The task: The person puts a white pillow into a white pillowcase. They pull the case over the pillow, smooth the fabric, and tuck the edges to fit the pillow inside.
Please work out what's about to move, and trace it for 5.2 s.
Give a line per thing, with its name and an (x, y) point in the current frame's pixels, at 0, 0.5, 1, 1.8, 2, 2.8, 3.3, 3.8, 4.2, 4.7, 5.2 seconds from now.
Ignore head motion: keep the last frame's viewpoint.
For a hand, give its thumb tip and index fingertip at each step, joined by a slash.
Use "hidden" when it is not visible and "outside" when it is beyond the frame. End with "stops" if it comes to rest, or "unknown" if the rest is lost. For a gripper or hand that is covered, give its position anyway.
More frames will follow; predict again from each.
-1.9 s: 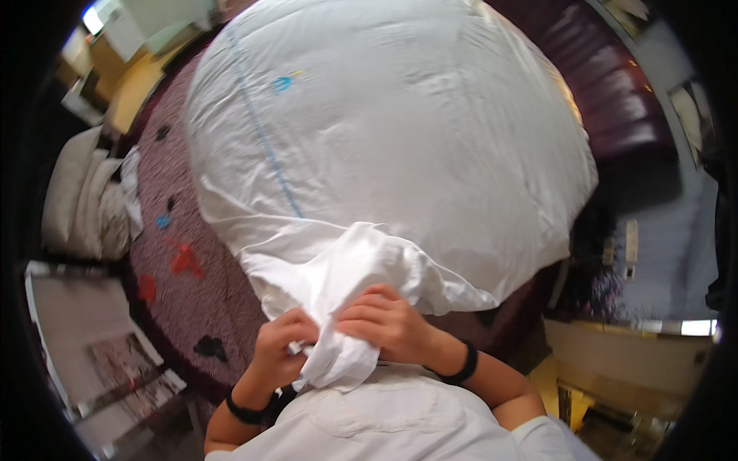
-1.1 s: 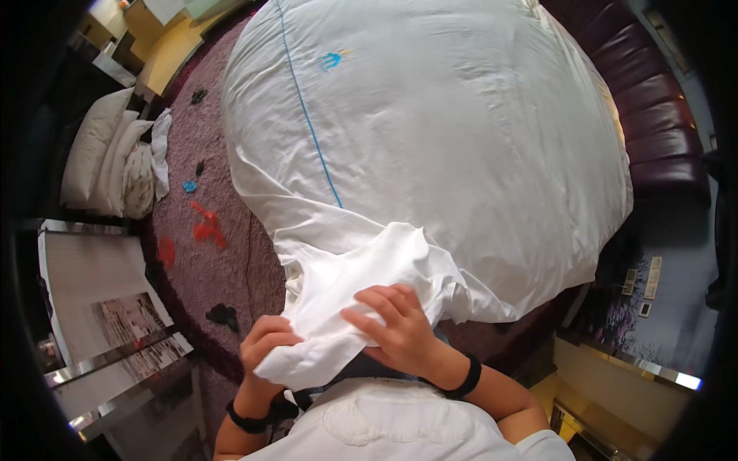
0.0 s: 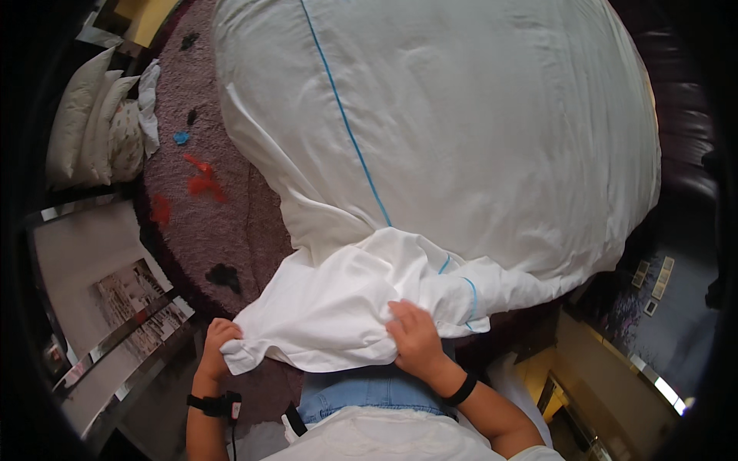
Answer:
white bed sheet with blue stripe: (432, 138) (440, 174) (426, 190) (434, 192) (441, 189) (464, 206) (526, 214) (555, 202) (562, 179) (576, 179) (598, 204)
left hand: (245, 346)/(241, 341) (282, 353)/(283, 352) (301, 304)/(301, 301) (367, 216)/(367, 216) (358, 165)/(357, 163) (434, 241)/(436, 222) (490, 291)/(498, 275) (522, 277)/(526, 274) (526, 288)/(531, 279) (562, 275)/(571, 259) (573, 270)/(570, 267)
right hand: (397, 335)/(391, 325) (431, 319)/(432, 304) (469, 236)/(472, 227) (482, 233)/(481, 228) (484, 195)/(485, 192) (509, 250)/(516, 240) (535, 281)/(545, 273) (560, 275)/(557, 279) (568, 284)/(569, 283) (592, 256)/(601, 250) (596, 269)/(606, 257)

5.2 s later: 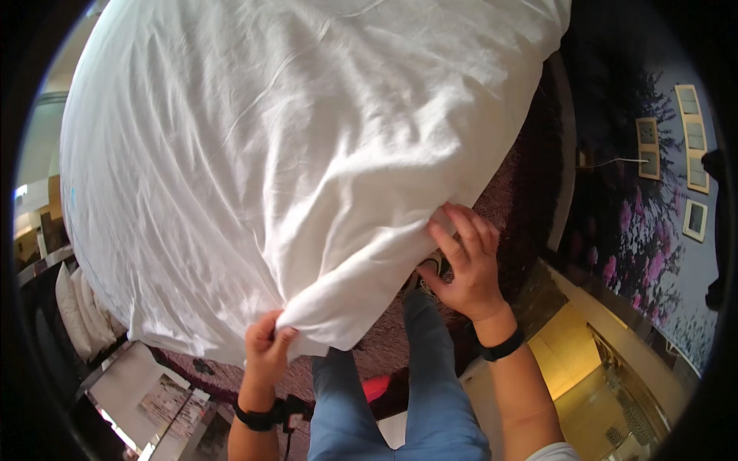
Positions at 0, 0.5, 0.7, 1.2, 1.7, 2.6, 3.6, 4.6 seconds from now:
white bed sheet with blue stripe: (283, 150) (278, 181) (277, 196) (252, 204) (240, 231) (223, 302) (238, 314) (234, 321)
left hand: (292, 324)/(293, 316) (354, 309)/(331, 306) (343, 317)/(334, 309) (401, 333)/(397, 323) (371, 343)/(356, 340) (298, 372)/(282, 372) (329, 361)/(320, 364) (331, 374)/(324, 370)
right hand: (433, 260)/(428, 227) (432, 249)/(406, 234) (403, 261)/(378, 252) (467, 263)/(446, 258) (365, 308)/(356, 307) (319, 324)/(296, 323) (334, 366)/(321, 369) (338, 367)/(330, 370)

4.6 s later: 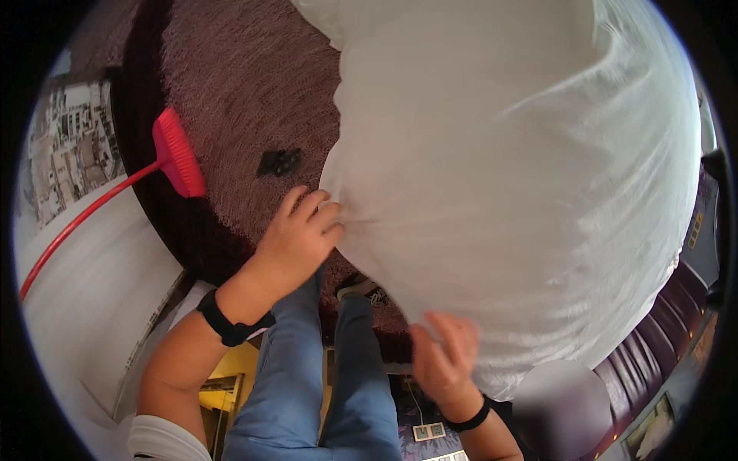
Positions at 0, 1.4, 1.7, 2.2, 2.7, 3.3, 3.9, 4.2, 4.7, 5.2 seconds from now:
white bed sheet with blue stripe: (519, 161) (564, 309) (561, 336) (561, 360) (559, 339) (568, 324) (575, 334) (577, 354) (577, 350) (590, 338)
left hand: (328, 243)/(336, 230) (479, 370)/(497, 370) (478, 368)/(497, 373) (479, 398)/(487, 397) (473, 373)/(492, 371) (468, 380)/(475, 379) (505, 375)/(512, 374) (494, 419)/(499, 418) (507, 402)/(521, 396) (530, 378)/(535, 376)
right hand: (421, 336)/(419, 325) (491, 379)/(507, 376) (484, 378)/(499, 379) (494, 381)/(506, 381) (495, 376)/(500, 374) (487, 399)/(493, 396) (510, 383)/(515, 381) (501, 417)/(504, 416) (529, 398)/(538, 397) (535, 390)/(538, 392)

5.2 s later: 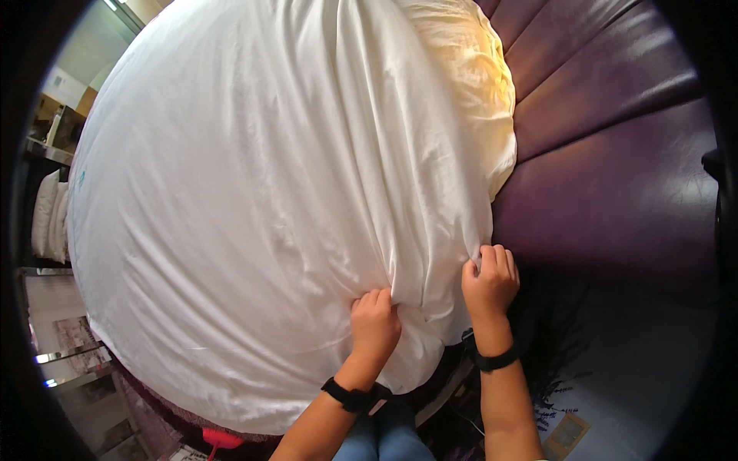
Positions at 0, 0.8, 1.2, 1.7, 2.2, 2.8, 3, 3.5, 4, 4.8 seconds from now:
white bed sheet with blue stripe: (277, 207) (293, 165) (285, 149) (283, 150) (281, 160) (269, 103) (235, 80) (208, 78) (279, 2) (252, 174)
left hand: (394, 305)/(391, 293) (440, 233)/(429, 235) (373, 241)/(349, 229) (348, 227)/(354, 227) (373, 234)/(374, 237) (517, 246)/(508, 213) (487, 192)/(457, 167) (404, 128)/(391, 151) (582, 57)/(585, 83) (323, 370)/(305, 356)
right hand: (478, 262)/(483, 255) (452, 259)/(465, 237) (419, 261)/(428, 249) (418, 263)/(425, 231) (418, 244)/(426, 233) (573, 241)/(579, 225) (509, 237)/(514, 225) (449, 258)/(459, 243) (554, 218)/(550, 199) (475, 292)/(476, 248)

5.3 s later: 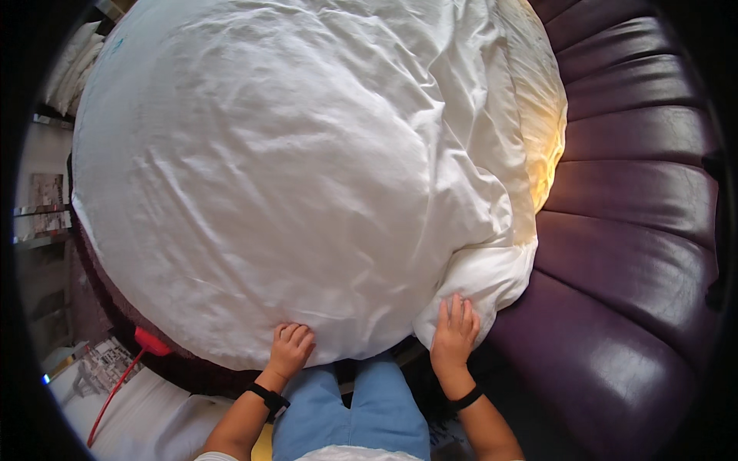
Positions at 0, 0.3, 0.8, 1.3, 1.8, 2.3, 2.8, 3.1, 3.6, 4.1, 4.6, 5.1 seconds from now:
white bed sheet with blue stripe: (306, 179) (304, 184) (306, 192) (311, 179) (334, 169) (339, 148) (363, 116) (384, 99) (394, 76) (400, 75) (392, 77) (420, 59)
left hand: (312, 344)/(313, 334) (383, 338)/(389, 320) (352, 341)/(358, 332) (301, 302)/(301, 297) (364, 250)/(371, 234) (404, 180)/(401, 156) (422, 178)/(417, 144) (410, 196)/(405, 167) (407, 194)/(403, 166) (464, 124)/(467, 116) (468, 109)/(464, 80) (449, 119)/(446, 88)
right hand: (443, 322)/(444, 302) (448, 315)/(450, 294) (454, 347)/(455, 336) (332, 310)/(326, 285) (445, 176)/(447, 161) (495, 144)/(505, 146) (522, 131)/(535, 123) (492, 134)/(506, 119) (529, 118)/(528, 118) (508, 103)/(513, 108) (533, 123)/(539, 123) (521, 84)/(517, 96)

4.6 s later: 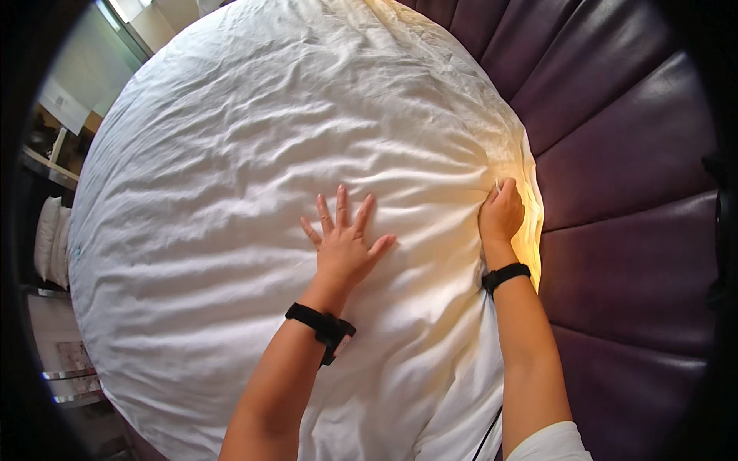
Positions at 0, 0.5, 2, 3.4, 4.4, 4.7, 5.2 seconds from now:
white bed sheet with blue stripe: (294, 230) (312, 193) (324, 184) (304, 247) (249, 341) (270, 347) (244, 404)
left hand: (390, 239)/(371, 197) (380, 250)/(360, 212) (371, 252)/(362, 213) (410, 229)/(405, 191) outside/(426, 441) (460, 452)/(455, 447) outside
right hand: (494, 189)/(501, 184) (458, 141)/(460, 160) (458, 178)/(464, 174) (431, 218)/(449, 186) (438, 372)/(444, 353) (477, 380)/(479, 366) (344, 438)/(324, 425)

